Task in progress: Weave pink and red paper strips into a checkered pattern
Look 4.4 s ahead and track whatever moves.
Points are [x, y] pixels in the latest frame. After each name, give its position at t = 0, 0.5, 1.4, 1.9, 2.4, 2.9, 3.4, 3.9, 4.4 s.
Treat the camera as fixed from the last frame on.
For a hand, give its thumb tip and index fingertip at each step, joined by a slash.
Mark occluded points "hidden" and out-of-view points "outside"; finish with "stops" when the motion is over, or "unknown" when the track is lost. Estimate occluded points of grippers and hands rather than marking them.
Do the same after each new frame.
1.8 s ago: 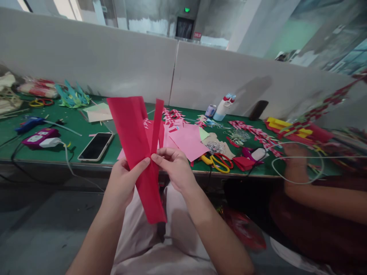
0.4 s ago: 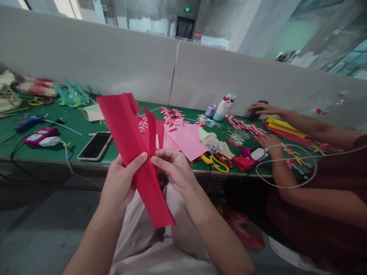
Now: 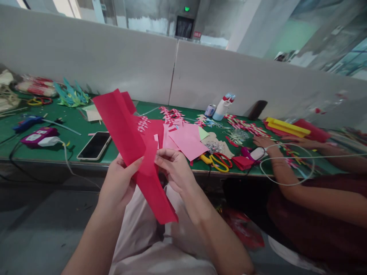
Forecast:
large red paper sheet: [138, 157] [139, 159] [137, 154] [136, 152] [133, 150] [134, 151] [133, 151] [132, 152] [137, 153]
narrow red paper strip: [157, 155] [160, 168] [169, 152] [175, 144] [160, 167] [160, 168] [160, 167] [163, 169] [161, 166]
right hand: [151, 157]/[155, 154] [154, 159]/[155, 156] [153, 157]/[157, 156] [154, 157]/[157, 155] [155, 158]/[157, 154] [153, 166]/[156, 159] [154, 165]/[155, 159] [156, 166]/[158, 159] [158, 165]/[159, 160]

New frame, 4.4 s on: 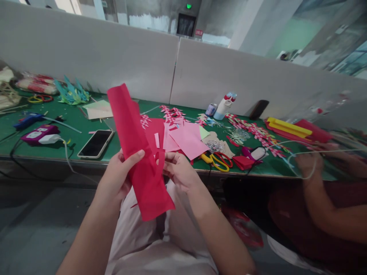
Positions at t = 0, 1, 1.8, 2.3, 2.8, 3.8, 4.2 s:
large red paper sheet: [138, 151] [137, 149] [134, 147] [134, 147] [133, 146] [132, 145] [130, 144]
narrow red paper strip: [161, 164] [168, 167] [169, 167] [162, 172] [162, 170] [165, 171] [164, 176]
left hand: [148, 152]/[142, 149] [156, 159]/[143, 148] [154, 157]/[142, 149] [152, 156]/[140, 149] [152, 155]/[140, 147] [152, 153]/[140, 145] [150, 152]/[138, 143]

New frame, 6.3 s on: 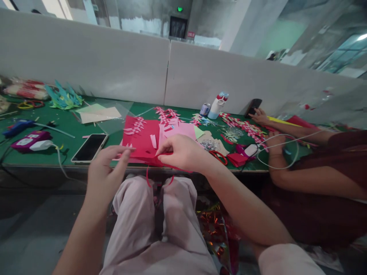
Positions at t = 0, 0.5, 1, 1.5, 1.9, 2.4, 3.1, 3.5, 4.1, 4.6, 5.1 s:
large red paper sheet: [143, 155] [158, 165] [152, 176] [165, 179] [184, 168] [183, 155] [169, 155] [167, 161] [161, 148] [157, 138] [158, 133]
narrow red paper strip: [161, 159] [154, 153] [157, 156] [146, 144] [157, 123] [163, 125] [173, 128] stops
left hand: [132, 153]/[133, 151] [151, 156]/[152, 157] [155, 157]/[159, 160] [156, 149]/[156, 150] [159, 118]/[158, 120] unknown
right hand: [163, 158]/[157, 161] [163, 153]/[160, 156] [169, 155]/[166, 159] [180, 159]/[178, 162] [203, 153]/[202, 155] [203, 144]/[202, 146] [198, 147]/[198, 147] [195, 151]/[195, 151] [178, 144]/[177, 145] [175, 136]/[174, 138] [177, 136]/[174, 136]

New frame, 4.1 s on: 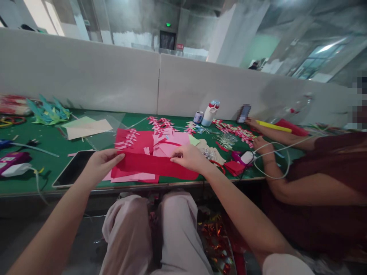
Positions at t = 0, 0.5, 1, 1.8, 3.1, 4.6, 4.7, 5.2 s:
large red paper sheet: [155, 166] [149, 155] [151, 149] [154, 168] [155, 167] [141, 161] [141, 161] [141, 155]
left hand: [125, 156]/[127, 157] [129, 153]/[131, 151] [130, 148]/[134, 147] [137, 185]/[139, 180] [140, 195]/[145, 178] [132, 164]/[133, 161] [130, 164]/[132, 162] [131, 149]/[132, 150]
right hand: [172, 159]/[172, 161] [170, 151]/[169, 153] [171, 150]/[169, 151] [170, 176]/[169, 176] [145, 176]/[146, 177] [144, 159]/[143, 160] [144, 159]/[143, 160] [139, 151]/[141, 152]

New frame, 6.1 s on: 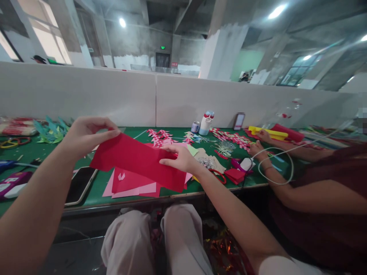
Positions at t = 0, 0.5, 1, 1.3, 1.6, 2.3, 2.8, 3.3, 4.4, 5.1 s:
large red paper sheet: [139, 160] [149, 171] [139, 177] [127, 175] [127, 180] [138, 173] [141, 184] [138, 186] [129, 193] [123, 193]
left hand: [121, 131]/[117, 134] [112, 146]/[110, 147] [111, 153]/[108, 155] [109, 154]/[105, 157] [106, 156]/[103, 158] [133, 173]/[135, 169] [131, 182]/[133, 183] [128, 187]/[131, 185] [132, 190]/[134, 192] [137, 189]/[141, 190]
right hand: [160, 162]/[158, 151] [164, 156]/[157, 152] [149, 172]/[152, 164] [147, 171]/[149, 168] [140, 178]/[146, 167] [142, 175]/[144, 176] [156, 181]/[155, 166] [149, 186]/[152, 178] [154, 189]/[154, 176] [152, 194]/[150, 176]

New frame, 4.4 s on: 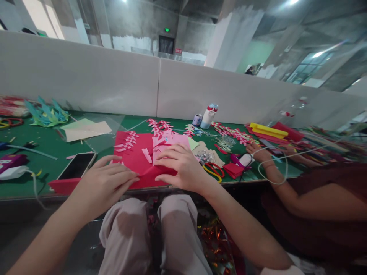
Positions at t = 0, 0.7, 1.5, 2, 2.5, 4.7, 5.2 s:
large red paper sheet: [129, 181] [123, 182] [135, 173] [143, 178] [146, 226] [152, 217] [155, 217]
left hand: [133, 178]/[135, 181] [138, 178]/[142, 179] unknown
right hand: [156, 179]/[155, 166] [154, 183]/[152, 166] [171, 168]/[173, 171] [172, 184]/[174, 186] [140, 170]/[139, 165] [143, 177]/[146, 171] [146, 180]/[146, 173]

